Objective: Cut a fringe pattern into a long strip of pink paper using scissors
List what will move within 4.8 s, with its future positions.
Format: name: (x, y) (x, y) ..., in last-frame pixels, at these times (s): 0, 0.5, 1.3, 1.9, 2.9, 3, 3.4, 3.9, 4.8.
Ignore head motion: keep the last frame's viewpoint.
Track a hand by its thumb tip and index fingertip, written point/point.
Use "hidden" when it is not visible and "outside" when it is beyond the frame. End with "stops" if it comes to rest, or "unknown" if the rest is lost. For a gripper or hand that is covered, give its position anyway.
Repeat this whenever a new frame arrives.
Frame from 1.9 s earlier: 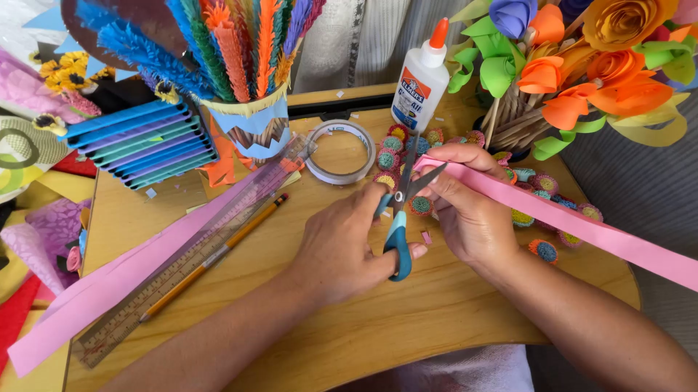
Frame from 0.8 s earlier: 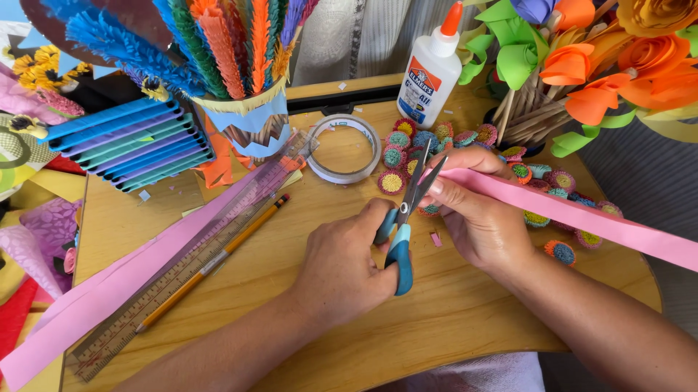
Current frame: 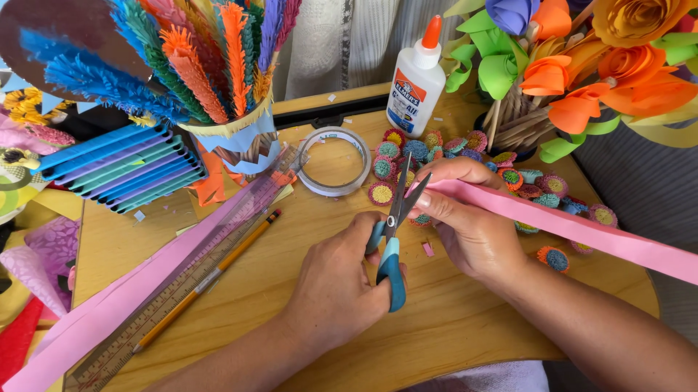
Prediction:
long pink paper strip: (562, 223) (561, 218) (553, 200) (550, 200) (552, 213) (551, 214) (552, 215) (552, 208) (552, 207)
left hand: (399, 270)/(389, 234) (396, 269)/(388, 240) (394, 270)/(388, 240) (387, 270)/(386, 242) (381, 267)/(380, 249) (382, 266)/(381, 248) (385, 269)/(380, 252) (392, 270)/(381, 254) (395, 271)/(382, 255)

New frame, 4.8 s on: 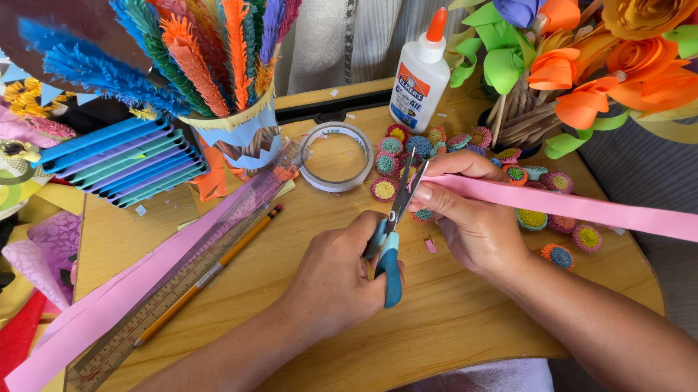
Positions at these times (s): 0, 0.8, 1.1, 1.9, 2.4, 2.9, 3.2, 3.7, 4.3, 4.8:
teal-handled scissors: (390, 226) (391, 221) (390, 225) (388, 224) (369, 227) (351, 224) stops
long pink paper strip: (558, 204) (566, 202) (564, 198) (557, 203) (558, 188) (528, 169) (520, 174) (516, 175) stops
left hand: (398, 268)/(385, 251) (390, 262)/(383, 254) (398, 265)/(385, 250) (397, 262)/(378, 252) (372, 272)/(375, 240) (360, 259)/(358, 228) (367, 268)/(349, 248) (369, 265)/(350, 249) (368, 260)/(348, 257) (370, 265)/(347, 258)
right hand: (421, 193)/(427, 175) (418, 185)/(424, 171) (420, 190)/(426, 175) (416, 190)/(424, 175) (384, 186)/(393, 170) (361, 184)/(370, 166) (370, 192)/(378, 174) stops

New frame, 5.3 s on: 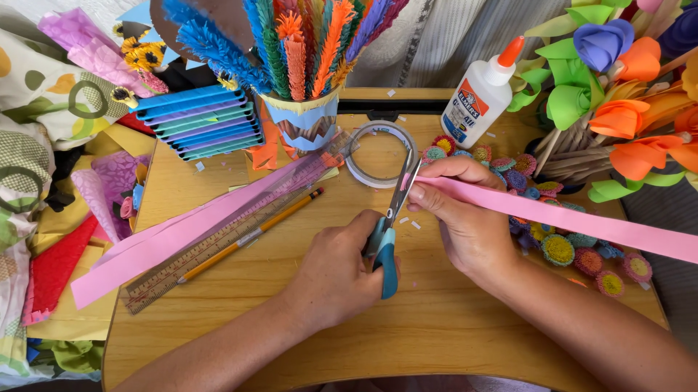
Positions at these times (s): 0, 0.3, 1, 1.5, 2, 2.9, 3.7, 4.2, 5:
left hand: (390, 262)/(376, 251) (392, 262)/(375, 255) (392, 258)/(375, 255) (394, 259)/(373, 255) (392, 262)/(376, 254) (386, 254)/(384, 246) (392, 257)/(391, 249) stops

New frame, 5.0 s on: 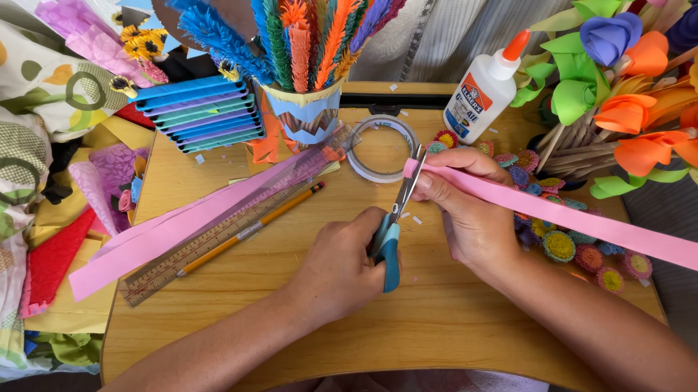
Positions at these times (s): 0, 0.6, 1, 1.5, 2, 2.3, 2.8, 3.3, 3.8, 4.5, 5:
left hand: (390, 251)/(391, 243) (386, 248)/(386, 240) (389, 253)/(392, 235) (389, 257)/(395, 231) (381, 251)/(389, 226) (384, 255)/(394, 233) (389, 258)/(393, 241) (388, 252)/(393, 233) (377, 261)/(376, 244) (382, 260)/(378, 243) (385, 261)/(379, 243)

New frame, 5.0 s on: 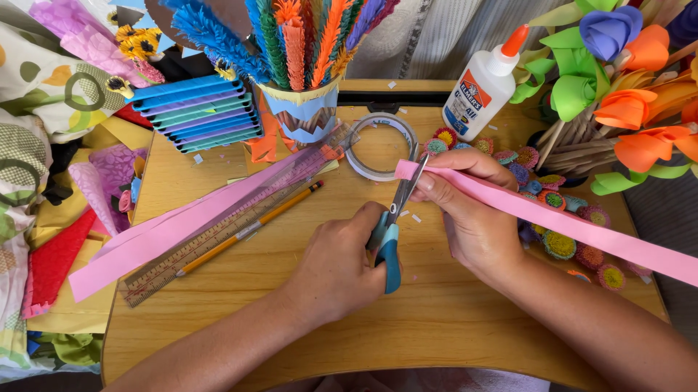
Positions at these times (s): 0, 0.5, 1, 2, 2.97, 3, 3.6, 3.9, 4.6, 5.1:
long pink paper strip: (551, 219) (551, 218) (551, 220) (552, 221) (552, 227) (552, 226) (551, 228) (552, 228) (552, 233) (549, 227)
left hand: (383, 259)/(377, 242) (379, 257)/(377, 240) (380, 260)/(375, 244) (382, 257)/(378, 241) (384, 262)/(376, 246) (383, 262)/(376, 246) (383, 263)/(378, 244) (381, 260)/(376, 246) (408, 271)/(380, 244) (409, 272)/(380, 243)

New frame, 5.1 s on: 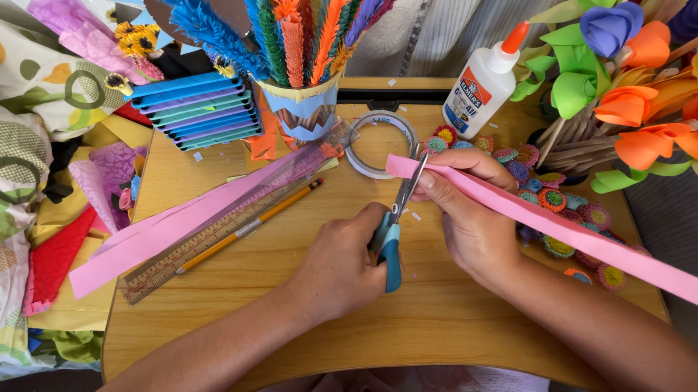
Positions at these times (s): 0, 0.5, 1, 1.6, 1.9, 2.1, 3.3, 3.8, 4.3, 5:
left hand: (409, 270)/(380, 241) (413, 272)/(383, 245) (411, 273)/(382, 243) (413, 272)/(382, 245) (406, 270)/(382, 241) (413, 270)/(378, 244) (389, 261)/(378, 240) (376, 254)/(375, 240) (378, 254)/(377, 241) (398, 265)/(379, 241)

